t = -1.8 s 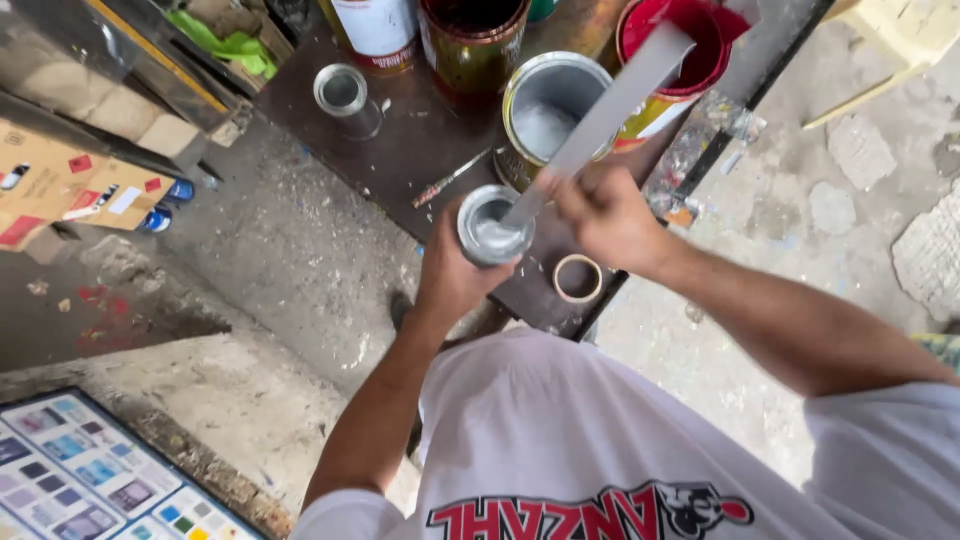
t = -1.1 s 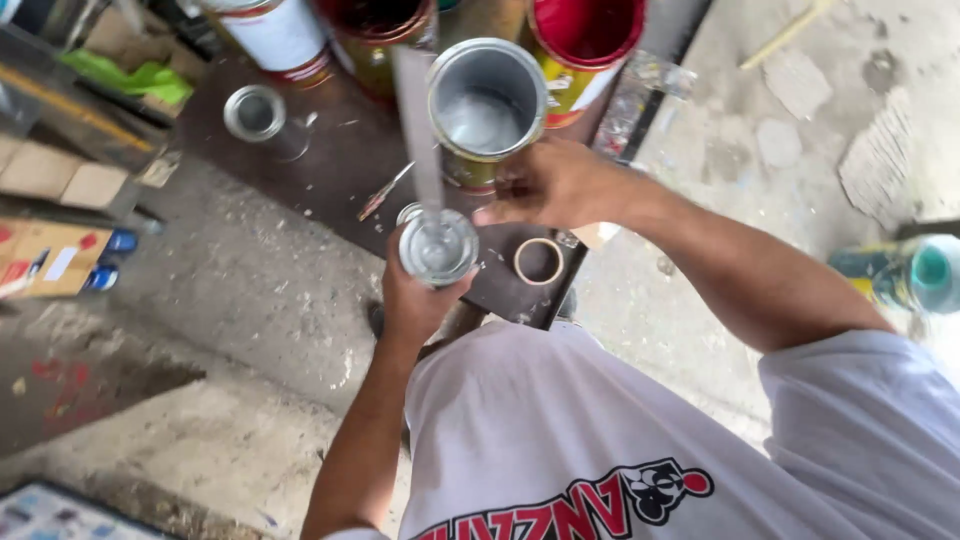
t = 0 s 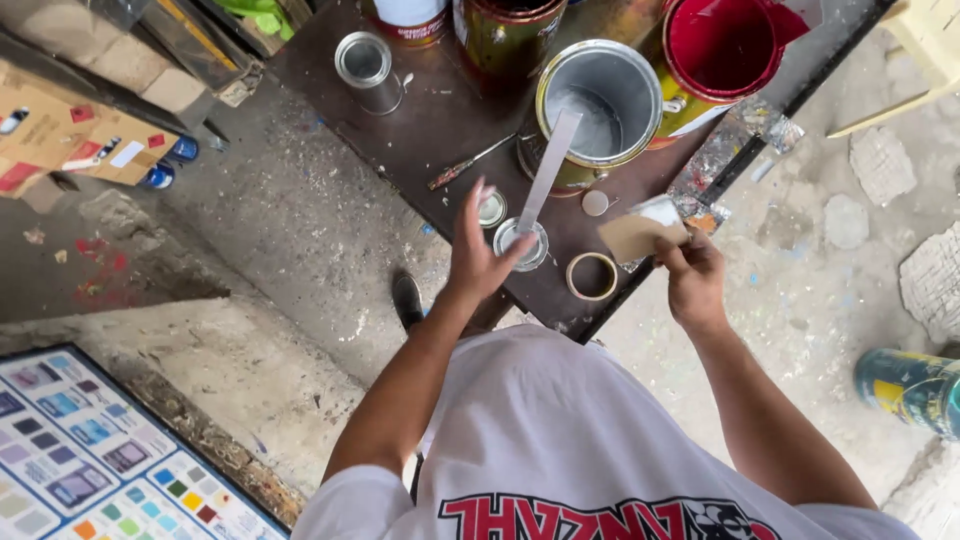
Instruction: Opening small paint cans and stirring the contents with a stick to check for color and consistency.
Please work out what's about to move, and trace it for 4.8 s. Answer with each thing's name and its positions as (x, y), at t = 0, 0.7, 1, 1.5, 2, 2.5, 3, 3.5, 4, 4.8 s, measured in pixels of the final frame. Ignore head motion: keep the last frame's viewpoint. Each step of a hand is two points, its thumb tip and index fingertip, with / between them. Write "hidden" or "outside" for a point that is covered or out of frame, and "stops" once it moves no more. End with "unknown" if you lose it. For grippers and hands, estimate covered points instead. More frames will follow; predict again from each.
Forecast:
long flat stirring stick: (547, 172) (547, 172) (547, 172) (547, 172) (547, 172) (547, 172) (554, 177) (457, 227) (451, 296) (516, 194)
paint-stained cardboard piece: (642, 229) (502, 243) (493, 237) (532, 253) (548, 256) (502, 263) (585, 241) (553, 230) (489, 242) (554, 250)
left hand: (535, 239)/(479, 181) (512, 288)/(473, 233) (531, 278)/(491, 240) (529, 277)/(496, 228) (526, 274)/(495, 227) (521, 269)/(490, 226) (559, 200)/(521, 152) (505, 243)/(508, 229) (509, 300)/(528, 287) (507, 171)/(524, 158)
right hand: (659, 242)/(665, 241) (523, 250)/(531, 246) (510, 239)/(521, 233) (544, 256)/(552, 275) (579, 265)/(548, 249) (516, 273)/(503, 260) (586, 245)/(588, 252) (554, 245)/(560, 239) (490, 239)/(480, 237) (561, 256)/(556, 244)

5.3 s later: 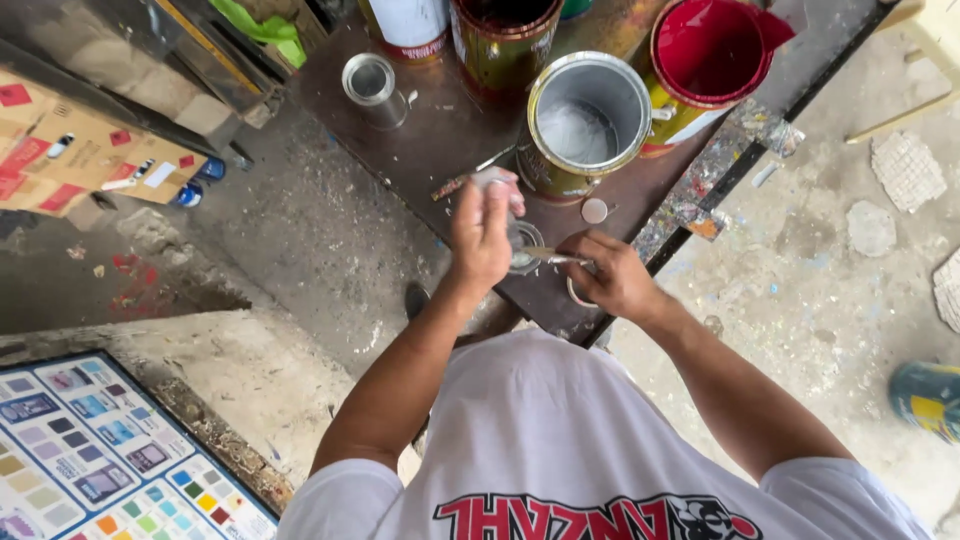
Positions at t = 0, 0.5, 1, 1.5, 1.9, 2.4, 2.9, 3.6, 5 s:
long flat stirring stick: (498, 192) (505, 169) (489, 148) (495, 181) (475, 208) (453, 219) (262, 59) (284, 49) hidden
paint-stained cardboard piece: (552, 255) (537, 241) (526, 252) (540, 250) (519, 241) (554, 273) (580, 243) (541, 263) (544, 265)
left hand: (496, 186)/(516, 180) (512, 164)/(533, 165) (505, 129)/(526, 134) (534, 149)/(522, 170) (518, 127)/(512, 154) (488, 125)/(494, 143) outside (235, 6)/(213, 16) (528, 272)/(497, 230)
right hand: (562, 262)/(560, 256) (548, 244)/(541, 236) (546, 258)/(536, 250) (569, 257)/(552, 240) (540, 240)/(526, 229) (576, 278)/(568, 271) (585, 254)/(590, 255) (571, 283)/(544, 255) (539, 261)/(535, 249)

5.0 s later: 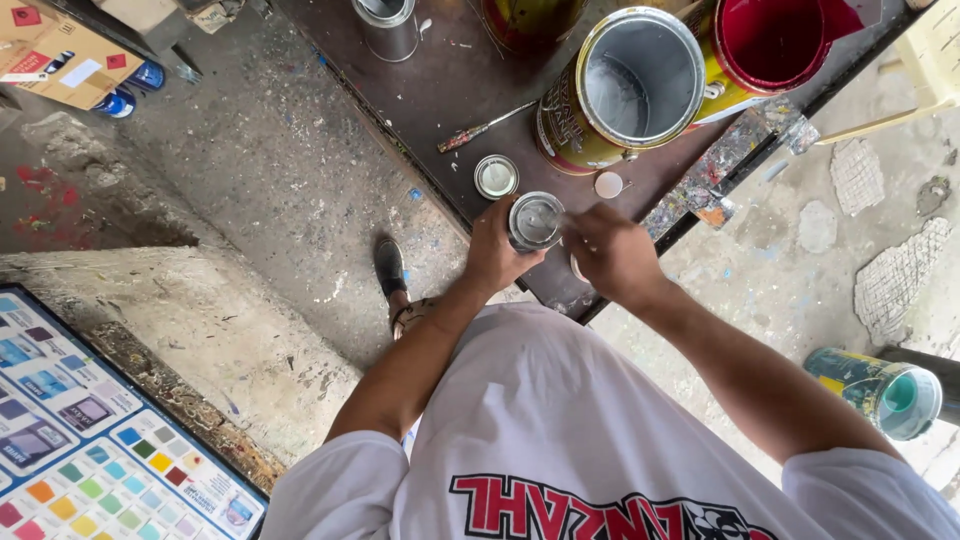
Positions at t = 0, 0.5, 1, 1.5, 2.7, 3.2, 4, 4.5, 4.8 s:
small open can of silver paint: (535, 222) (546, 230) (548, 229) (550, 215) (560, 214) (559, 206) (558, 201) (563, 219) (567, 221)
paint-stained cardboard piece: (571, 240) (568, 217) (559, 215) (593, 185) (604, 186) (607, 185) (624, 246) (615, 269) (612, 267)
left hand: (542, 243)/(518, 194) (545, 257)/(530, 200) (547, 256)/(534, 196) (547, 240)/(530, 183) (560, 247)/(541, 174) (559, 239)/(538, 166) (555, 235)/(541, 162) (550, 255)/(554, 179) (553, 252)/(557, 179)
right hand: (567, 235)/(564, 221) (582, 219)/(570, 215) (568, 214)/(568, 214) (591, 202)/(622, 200) (601, 189)/(594, 177) (602, 185)/(598, 176) (645, 247)/(620, 235) (622, 272)/(604, 255) (618, 271)/(600, 255)

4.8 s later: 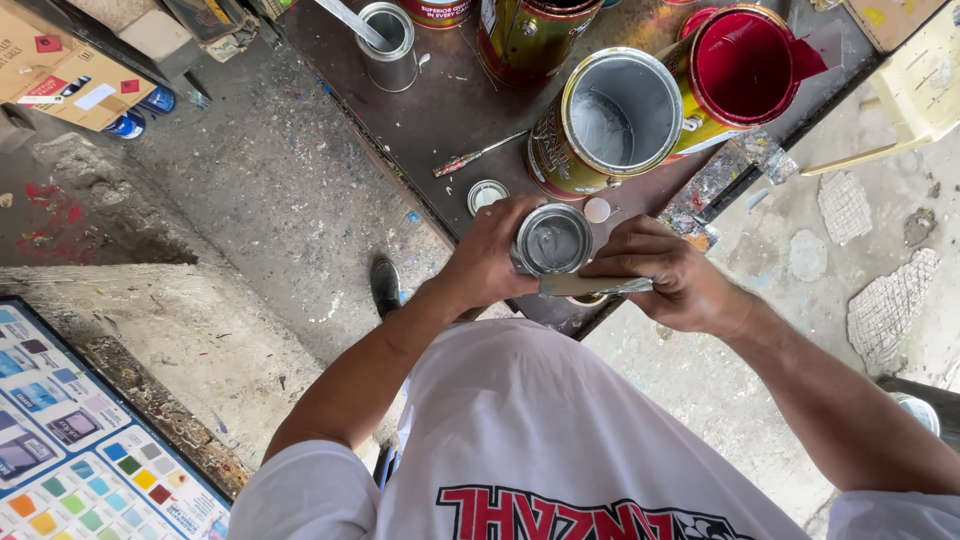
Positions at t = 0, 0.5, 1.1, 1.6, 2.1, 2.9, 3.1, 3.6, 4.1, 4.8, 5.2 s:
small open can of silver paint: (552, 241) (550, 224) (544, 225) (545, 228) (554, 251) (537, 244) (532, 247) (522, 244) stops
paint-stained cardboard piece: (593, 285) (532, 253) (604, 231) (590, 234) (575, 234) (674, 252) (658, 267) (591, 235) (791, 325) (826, 480) (942, 333)
left hand: (539, 271)/(543, 202) (558, 261)/(530, 192) (546, 258)/(518, 193) (549, 263)/(522, 195) (546, 280)/(546, 213) (548, 275)/(534, 213) (534, 277)/(532, 217) (518, 276)/(520, 196) (595, 356)/(601, 329) (845, 370)/(851, 340) (873, 242)/(865, 215)
right hand: (599, 289)/(582, 273) (543, 273)/(538, 244) (603, 245)/(606, 237) (598, 241)/(592, 224) (581, 232)/(567, 223) (672, 265)/(682, 264) (654, 277)/(662, 273) (596, 244)/(599, 237) (816, 330)/(805, 328) (858, 487)/(853, 486) outside

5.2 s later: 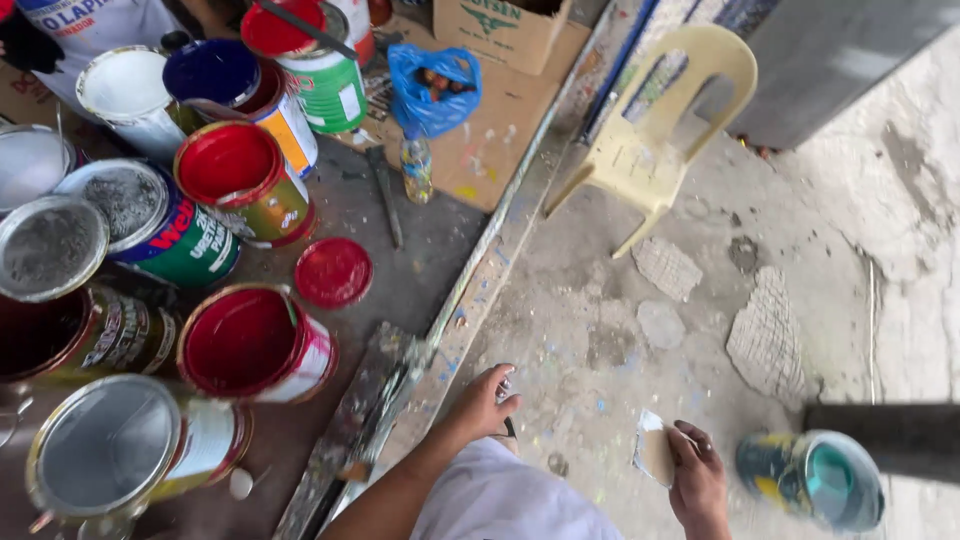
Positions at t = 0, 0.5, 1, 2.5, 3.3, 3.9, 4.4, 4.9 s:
paint-stained cardboard piece: (654, 449) (539, 120) hidden hidden hidden hidden hidden hidden
small round metal can lid: (100, 527) (100, 527) (100, 527) (100, 527) (100, 527) (100, 527) outside outside
left hand: (518, 398)/(511, 368) (475, 251)/(460, 239) (443, 271)/(430, 268) (679, 537)/outside outside (141, 533)/(99, 514) outside outside
right hand: (677, 434)/(677, 428) (551, 83)/(548, 96) outside (488, 425)/(493, 408) outside outside outside outside

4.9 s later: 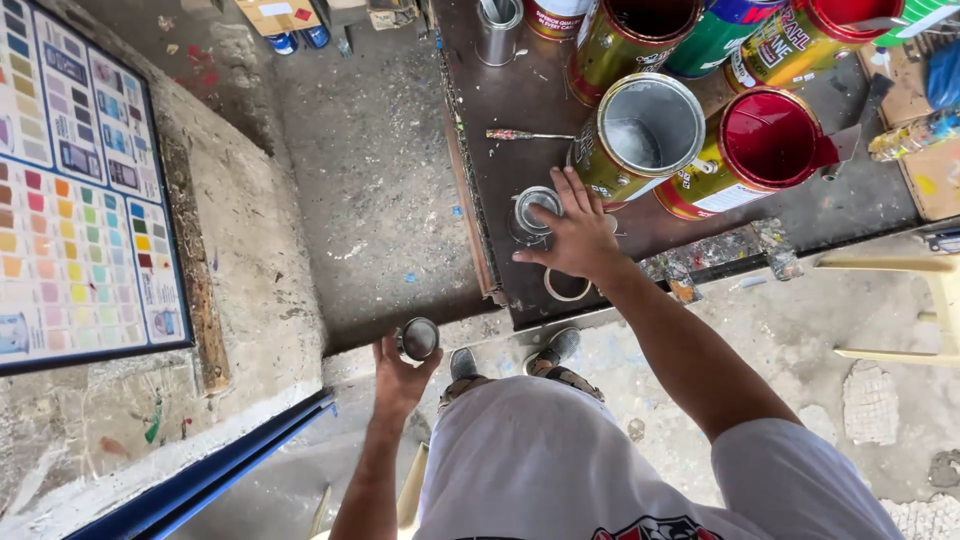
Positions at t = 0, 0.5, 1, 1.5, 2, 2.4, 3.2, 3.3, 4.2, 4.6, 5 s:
small round metal can lid: (418, 339) (402, 329) (432, 288) (504, 252) (511, 262) (513, 267) (525, 275) (527, 275) (697, 286) (678, 307) (659, 342)
left hand: (438, 356)/(395, 330) (424, 348)/(379, 323) (456, 316)/(410, 272) (517, 296)/(488, 222) (523, 301)/(494, 227) (523, 306)/(496, 232) (532, 301)/(503, 246) (543, 305)/(509, 247) (710, 298)/(659, 287) (682, 311)/(644, 309) (666, 339)/(624, 348)
right hand: (513, 257)/(533, 211) (512, 259)/(529, 211) (549, 236)/(553, 190) (528, 349)/(524, 257) (535, 342)/(533, 248) (532, 349)/(524, 259) (625, 305)/(675, 248) (651, 314)/(697, 277) (920, 172)/(956, 174) (709, 249)/(720, 238) (611, 221)/(616, 210)

